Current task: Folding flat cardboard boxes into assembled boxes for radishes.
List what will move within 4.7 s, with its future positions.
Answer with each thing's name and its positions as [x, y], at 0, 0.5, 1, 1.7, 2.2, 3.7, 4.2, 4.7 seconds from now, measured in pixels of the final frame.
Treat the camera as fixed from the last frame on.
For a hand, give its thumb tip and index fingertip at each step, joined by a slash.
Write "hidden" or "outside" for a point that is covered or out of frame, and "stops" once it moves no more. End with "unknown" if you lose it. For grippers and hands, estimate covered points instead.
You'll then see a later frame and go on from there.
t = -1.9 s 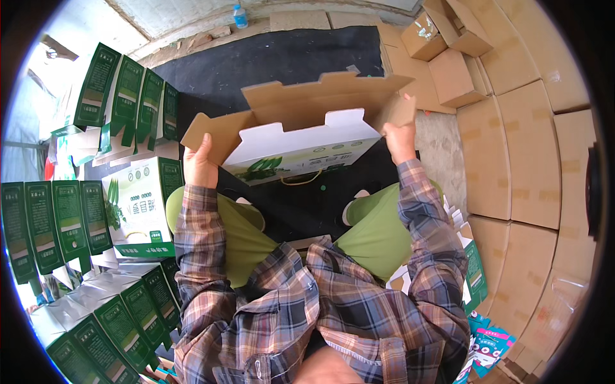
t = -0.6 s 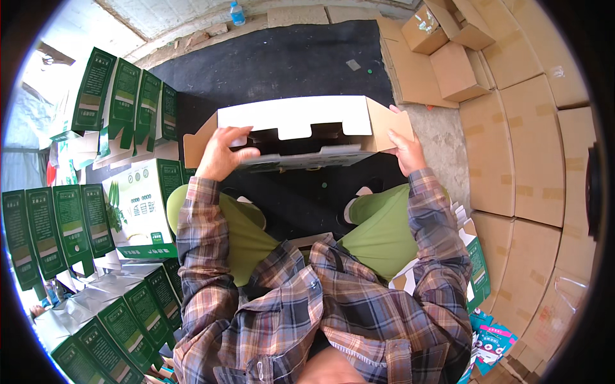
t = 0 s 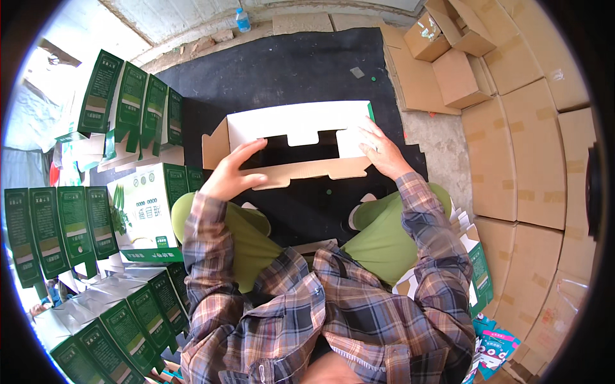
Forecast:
green and white radish box: [300, 144] [298, 139] [298, 138] [300, 141] [306, 161] [310, 145] stops
left hand: [267, 179]/[263, 139] [249, 188]/[235, 137] [266, 155]/[263, 133] [277, 171]/[272, 146] [224, 137]/[238, 145] [252, 148]/[251, 143] [257, 145]/[248, 138] [276, 168]/[268, 144]
right hand: [361, 142]/[359, 127] [363, 135]/[360, 126] [350, 157]/[347, 124] [352, 160]/[350, 136] [374, 136]/[367, 151] [378, 129]/[373, 125] [368, 129]/[366, 122] [360, 165]/[356, 133]

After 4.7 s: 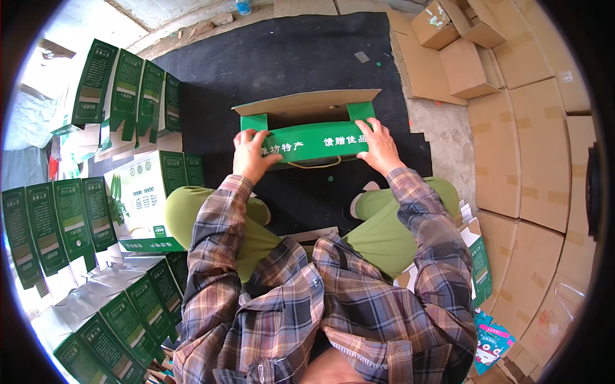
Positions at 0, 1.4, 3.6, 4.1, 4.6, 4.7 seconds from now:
green and white radish box: [307, 131] [306, 110] [125, 205] stops
green and white radish box: [477, 267] hidden [469, 268] [447, 281] [447, 271] [466, 293]
left hand: [276, 155]/[268, 130] [290, 147]/[271, 117] [303, 368]/[315, 372] outside [318, 376]/[340, 364] [312, 254]/[328, 226]
right hand: [362, 153]/[359, 119] [410, 123]/[408, 102] [407, 264]/[405, 264] [410, 285]/[407, 282] [440, 272]/[436, 267] [457, 268]/[453, 264]

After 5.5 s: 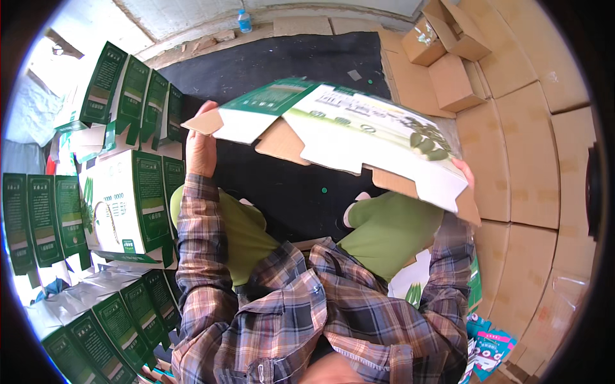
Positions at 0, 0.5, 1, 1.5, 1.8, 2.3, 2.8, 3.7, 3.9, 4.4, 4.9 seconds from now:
green and white radish box: [341, 139] [318, 129] [315, 137] [310, 122] [306, 126] [311, 125] [307, 122] [308, 132] [310, 134] [306, 165] [313, 137]
left hand: [207, 116]/[209, 102] [214, 121]/[212, 112] [235, 135]/[231, 128] [223, 131]/[223, 118] [240, 135]/[230, 125] [254, 135]/[229, 108] [253, 138]/[247, 111] [265, 128]/[255, 94] [270, 128]/[262, 98] [231, 120]/[241, 131] [229, 129]/[234, 127]
right hand: [456, 155]/[437, 150] [424, 126]/[412, 137] [394, 111]/[428, 104] [402, 111]/[405, 94] [392, 107]/[390, 92] [387, 111]/[385, 85] [354, 109]/[362, 82] [352, 131]/[362, 99] [352, 131]/[362, 102] [382, 123]/[371, 136] [387, 118]/[378, 124]

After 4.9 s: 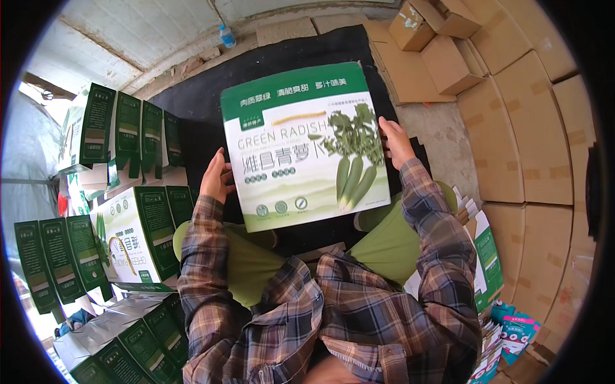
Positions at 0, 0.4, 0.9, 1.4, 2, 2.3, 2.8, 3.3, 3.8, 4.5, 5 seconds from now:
green and white radish box: [306, 149] [299, 145] [302, 146] [301, 144] [299, 143] [292, 143] [297, 140] [297, 144] [286, 134] [93, 243] [107, 249]
left hand: [220, 154]/[226, 150] [225, 159]/[236, 165] [250, 166]/[236, 148] [257, 172]/[243, 148] [248, 158]/[243, 147] [254, 164]/[252, 148] [271, 179]/[271, 146] [286, 174]/[280, 145] [280, 156]/[256, 138] [101, 283]/[99, 269] [108, 291]/[107, 280]
right hand: [380, 116]/[372, 123] [368, 137]/[363, 135] [372, 122]/[367, 126] [364, 127]/[361, 120] [350, 119]/[352, 113] [347, 157]/[339, 125] [352, 152]/[344, 127] [350, 155]/[341, 123] [441, 140]/[443, 127] [398, 190]/[400, 184] [399, 203]/[402, 196]

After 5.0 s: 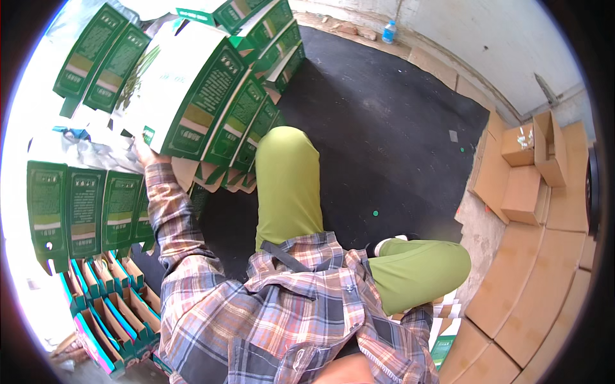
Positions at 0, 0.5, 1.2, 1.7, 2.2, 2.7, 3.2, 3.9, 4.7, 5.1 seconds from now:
green and white radish box: [184, 91] [208, 91] stops
green and white radish box: [442, 336] [425, 351] [402, 349] [404, 352] [492, 278] [456, 196] [427, 167] [426, 164] [414, 156] [427, 158]
left hand: [140, 126]/[148, 118] [177, 114]/[164, 104] [354, 170]/[362, 160] [352, 173]/[362, 164] [362, 159]/[370, 149] [321, 75]/[333, 72] [343, 101]/[339, 97] [346, 123]/[345, 106] [334, 100]/[348, 70] [360, 147]/[363, 121]
right hand: [415, 262]/[420, 259] [430, 327]/[431, 325] [370, 339]/[366, 337] [387, 350]/[385, 344] [475, 331]/[474, 322] [492, 241]/[481, 228] [484, 199]/[480, 200] [458, 189]/[487, 184] [464, 202]/[473, 185] [464, 204]/[473, 188]

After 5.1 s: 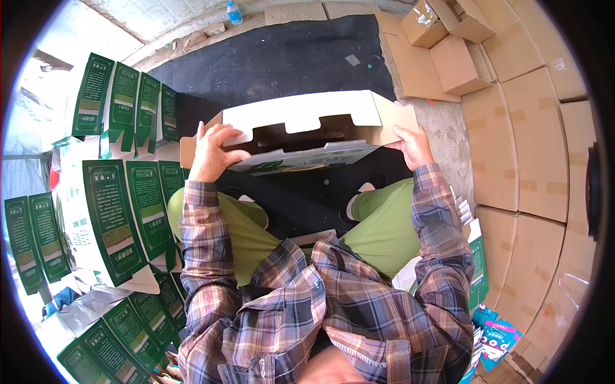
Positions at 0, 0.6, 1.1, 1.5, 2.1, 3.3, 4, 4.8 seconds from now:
green and white radish box: [303, 132] [297, 134] [295, 131] [296, 130] [296, 133] [303, 126] [300, 145] [301, 142]
left hand: [251, 155]/[239, 128] [238, 146]/[221, 122] [257, 150]/[243, 118] [266, 148]/[263, 124] [272, 163]/[264, 138] [225, 143]/[234, 143] [248, 154]/[241, 139] [265, 164]/[264, 141]
right hand: [395, 126]/[396, 102] [360, 135]/[355, 119] [363, 123]/[358, 111] [348, 147]/[347, 113] [353, 146]/[351, 119] [376, 127]/[370, 130] [365, 130]/[362, 126] [353, 164]/[348, 132]

